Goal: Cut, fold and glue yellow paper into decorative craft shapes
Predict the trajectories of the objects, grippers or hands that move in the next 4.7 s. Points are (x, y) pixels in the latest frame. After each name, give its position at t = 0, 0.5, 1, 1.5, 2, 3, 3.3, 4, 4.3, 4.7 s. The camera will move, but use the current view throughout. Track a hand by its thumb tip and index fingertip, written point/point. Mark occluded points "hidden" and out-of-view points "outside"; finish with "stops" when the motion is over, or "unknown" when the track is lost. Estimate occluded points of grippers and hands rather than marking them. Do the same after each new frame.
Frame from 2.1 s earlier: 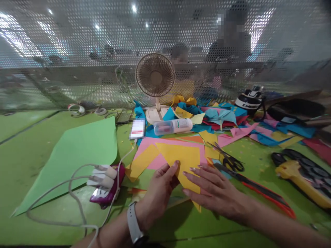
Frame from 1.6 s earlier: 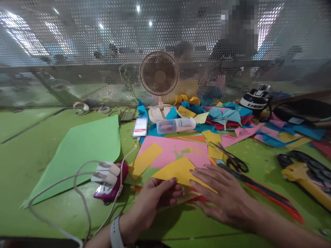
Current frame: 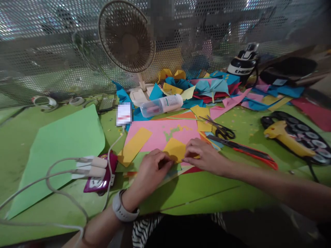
left hand: (172, 162)/(171, 166) (168, 164)/(167, 167) (165, 164)/(165, 166) (166, 164)/(165, 167) (165, 165)/(162, 167) (204, 197)/(183, 160) (203, 193)/(183, 159) (201, 191)/(185, 159) (196, 189)/(184, 159) (191, 188)/(182, 160)
right hand: (183, 160)/(187, 159) (182, 160)/(188, 160) (180, 159)/(186, 160) (180, 160)/(185, 159) (182, 161)/(188, 160) (183, 160)/(188, 161) (183, 160)/(188, 160) (195, 150)/(205, 152) (181, 181)/(177, 154) (181, 193)/(178, 157)

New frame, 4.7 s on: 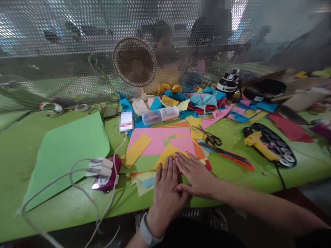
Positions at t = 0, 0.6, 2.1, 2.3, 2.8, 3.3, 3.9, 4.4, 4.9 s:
left hand: (185, 187)/(178, 162) (186, 191)/(178, 163) (162, 184)/(154, 163) (164, 174)/(168, 167) (167, 166)/(167, 167) (165, 162)/(164, 163) (183, 177)/(177, 158) (185, 181)/(179, 158) (178, 179)/(177, 158)
right hand: (177, 190)/(175, 160) (179, 193)/(176, 162) (188, 169)/(185, 161) (184, 165)/(183, 165) (185, 163)/(182, 163) (182, 158)/(183, 158) (182, 157)/(184, 158) (190, 154)/(192, 157) (175, 181)/(176, 158)

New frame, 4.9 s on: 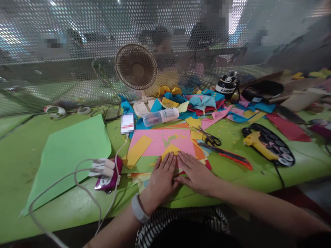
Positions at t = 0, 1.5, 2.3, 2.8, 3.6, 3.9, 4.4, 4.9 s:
left hand: (179, 179)/(177, 159) (174, 171)/(166, 154) (187, 163)/(175, 169) (166, 166)/(153, 171) (184, 185)/(178, 162) (184, 184)/(177, 160) (183, 182)/(176, 159) (182, 180)/(178, 157)
right hand: (175, 181)/(176, 158) (188, 188)/(188, 161) (188, 187)/(187, 161) (189, 186)/(188, 161) (183, 160)/(184, 155) (173, 162)/(183, 168) (183, 163)/(196, 165) (190, 163)/(190, 159)

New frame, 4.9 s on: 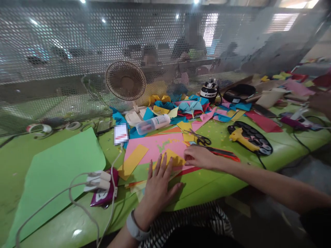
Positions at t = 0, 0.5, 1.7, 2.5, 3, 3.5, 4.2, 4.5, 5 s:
yellow folded paper triangle: (172, 158) (159, 152) (161, 148) (162, 147) (158, 145) (158, 147) (164, 152) (165, 150) (167, 157)
left hand: (180, 181)/(173, 160) (164, 159)/(165, 164) (158, 149)/(160, 158) (161, 152)/(164, 160) (154, 148)/(155, 154) (152, 148)/(154, 153) (157, 150)/(159, 157) (159, 152)/(161, 156) (161, 153)/(162, 159)
right hand: (186, 165)/(186, 161) (180, 164)/(183, 165) (173, 166)/(162, 168) (168, 161)/(169, 160) (172, 164)/(167, 161) (177, 154)/(170, 152) (176, 147)/(172, 140) (174, 167)/(165, 168) (175, 171)/(163, 176)

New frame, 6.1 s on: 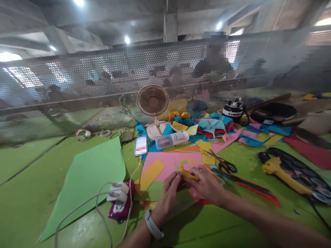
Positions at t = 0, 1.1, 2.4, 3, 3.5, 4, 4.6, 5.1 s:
yellow folded paper triangle: (188, 175) (190, 177) (186, 176) (186, 177) (182, 170) (183, 170) (182, 169) (182, 172)
left hand: (180, 176)/(183, 173) (187, 177)/(191, 179) (185, 175)/(186, 178) (193, 185)/(194, 187) (187, 178)/(189, 177) (188, 178)/(189, 176) (187, 176)/(189, 176) (189, 181)/(193, 182)
right hand: (187, 179)/(188, 178) (188, 179)/(187, 177) (188, 174)/(193, 179) (187, 176)/(193, 180) (190, 174)/(188, 171) (191, 172)/(187, 171) (189, 173)/(191, 175) (188, 176)/(192, 180)

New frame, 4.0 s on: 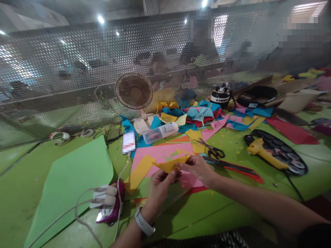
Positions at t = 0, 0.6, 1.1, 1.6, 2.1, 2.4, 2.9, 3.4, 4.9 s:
yellow folded paper triangle: (171, 165) (170, 164) (171, 167) (168, 166) (171, 167) (170, 166) (171, 169) (177, 175) (171, 159)
left hand: (177, 172)/(178, 170) (175, 171)/(178, 170) (178, 175)/(182, 175) (176, 175)/(178, 177) (178, 176)/(180, 178) (176, 175)/(178, 177) (178, 178)/(178, 179) (177, 177)/(176, 167) (167, 165)/(166, 172)
right hand: (179, 167)/(176, 165) (177, 167)/(180, 169) (177, 170)/(181, 174) (181, 159)/(185, 164) (180, 175)/(179, 175) (182, 168)/(183, 171) (183, 154)/(180, 165) (181, 173)/(185, 174) (213, 147)/(216, 147)

